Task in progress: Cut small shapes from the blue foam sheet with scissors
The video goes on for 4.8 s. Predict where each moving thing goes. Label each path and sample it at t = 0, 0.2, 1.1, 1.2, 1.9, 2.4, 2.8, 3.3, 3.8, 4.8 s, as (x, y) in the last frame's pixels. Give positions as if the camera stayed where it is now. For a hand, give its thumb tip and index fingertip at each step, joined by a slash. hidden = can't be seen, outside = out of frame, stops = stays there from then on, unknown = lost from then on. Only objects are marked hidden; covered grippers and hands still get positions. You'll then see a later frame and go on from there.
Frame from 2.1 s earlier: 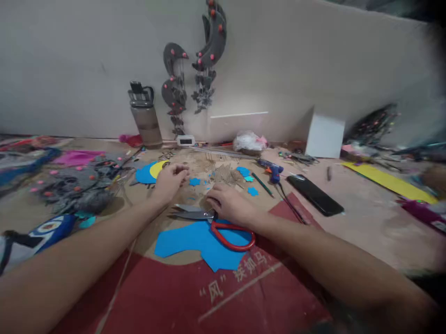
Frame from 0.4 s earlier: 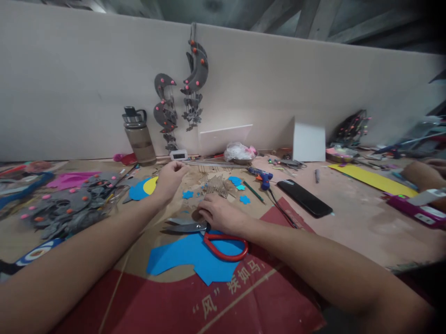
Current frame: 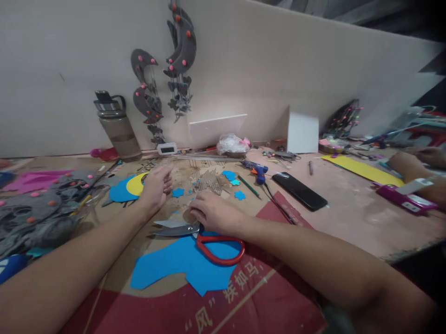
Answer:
blue foam star cutout: (178, 193) (178, 193) (178, 193) (178, 193) (179, 191) (178, 186) (181, 177) (182, 183) (184, 185) (180, 191)
left hand: (176, 167)/(164, 176) (176, 168)/(165, 176) (177, 169)/(167, 177) (177, 169)/(166, 178) (179, 196)/(177, 192) (182, 183)/(181, 184) (184, 179)/(184, 174) (185, 189)/(187, 180) (185, 189)/(185, 181) (184, 183)/(183, 182)
right hand: (192, 211)/(193, 215) (193, 212)/(193, 215) (192, 211)/(193, 214) (192, 212)/(192, 214) (191, 212)/(192, 215) (192, 212)/(193, 215) (192, 212)/(192, 214) (192, 212)/(193, 215) (192, 212)/(193, 216) (242, 195)/(238, 189)

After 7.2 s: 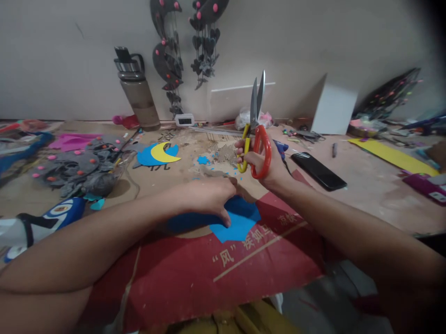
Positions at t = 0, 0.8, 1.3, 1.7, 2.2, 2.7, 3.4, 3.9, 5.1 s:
red and yellow handled scissors: (254, 129) (252, 148) (243, 157) (248, 153) (245, 143) (242, 143) (236, 140) (227, 142) (228, 134)
small squarish blue foam piece: (224, 231) (232, 231) (235, 223) (244, 190) (216, 149) (220, 148) (201, 133) (194, 125) (209, 96)
left hand: (231, 225)/(243, 203) (233, 239)/(237, 220) (236, 241)/(234, 216) (256, 201)/(244, 197) (224, 156)/(218, 157) (222, 154)/(219, 152) (202, 135)/(198, 139) (197, 124)/(192, 126) (215, 96)/(203, 103)
right hand: (238, 153)/(246, 132) (239, 153)/(245, 143) (231, 162)/(235, 149) (234, 159)/(235, 147) (227, 150)/(237, 141) (227, 150)/(236, 141) (221, 147)/(226, 138) (219, 144)/(218, 144) (224, 138)/(224, 144)

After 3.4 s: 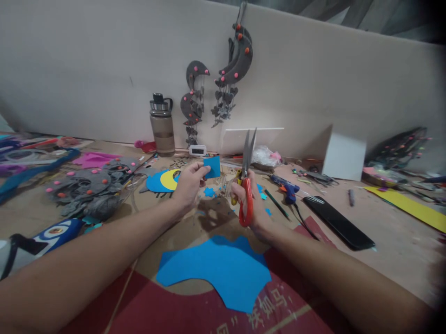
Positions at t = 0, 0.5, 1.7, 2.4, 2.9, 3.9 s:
red and yellow handled scissors: (245, 178) (237, 179) (239, 173) stops
small squarish blue foam piece: (212, 167) (207, 160) (224, 139) (223, 144) stops
left hand: (212, 169)/(208, 172) (209, 160)/(205, 161) (230, 139)/(218, 143) (227, 146)/(222, 148) stops
right hand: (230, 184)/(236, 174) (229, 181)/(228, 180) (235, 177)/(234, 181) (234, 180)/(229, 182) stops

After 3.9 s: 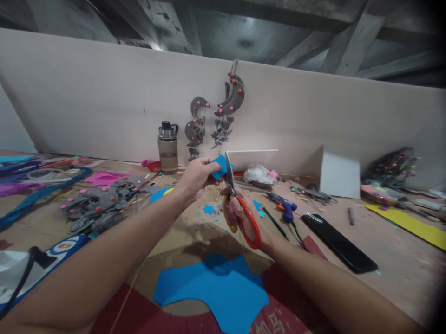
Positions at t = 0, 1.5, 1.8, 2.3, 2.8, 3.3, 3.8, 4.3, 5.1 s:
small squarish blue foam piece: (219, 167) (219, 168) (219, 167) (222, 169) (223, 170) (223, 171) (222, 171) (225, 173) (228, 174)
right hand: (228, 198)/(223, 198) (228, 199)/(226, 200) (228, 199)/(225, 199) (228, 199)/(226, 199) (231, 197)/(229, 199) (230, 197)/(228, 200) (229, 198)/(228, 201) (231, 196)/(230, 201) (232, 197)/(232, 202)

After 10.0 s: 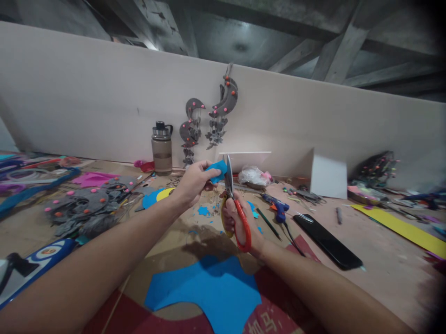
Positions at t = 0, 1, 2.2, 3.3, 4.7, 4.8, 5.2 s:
small squarish blue foam piece: (217, 170) (217, 167) (216, 164) (218, 167) (224, 173) (224, 173) (229, 175)
left hand: (225, 171)/(216, 172) (224, 171)/(213, 170) (219, 165)/(215, 166) (222, 167)/(217, 169) (229, 174)/(218, 179) (229, 175)/(218, 181) (233, 178)/(221, 185)

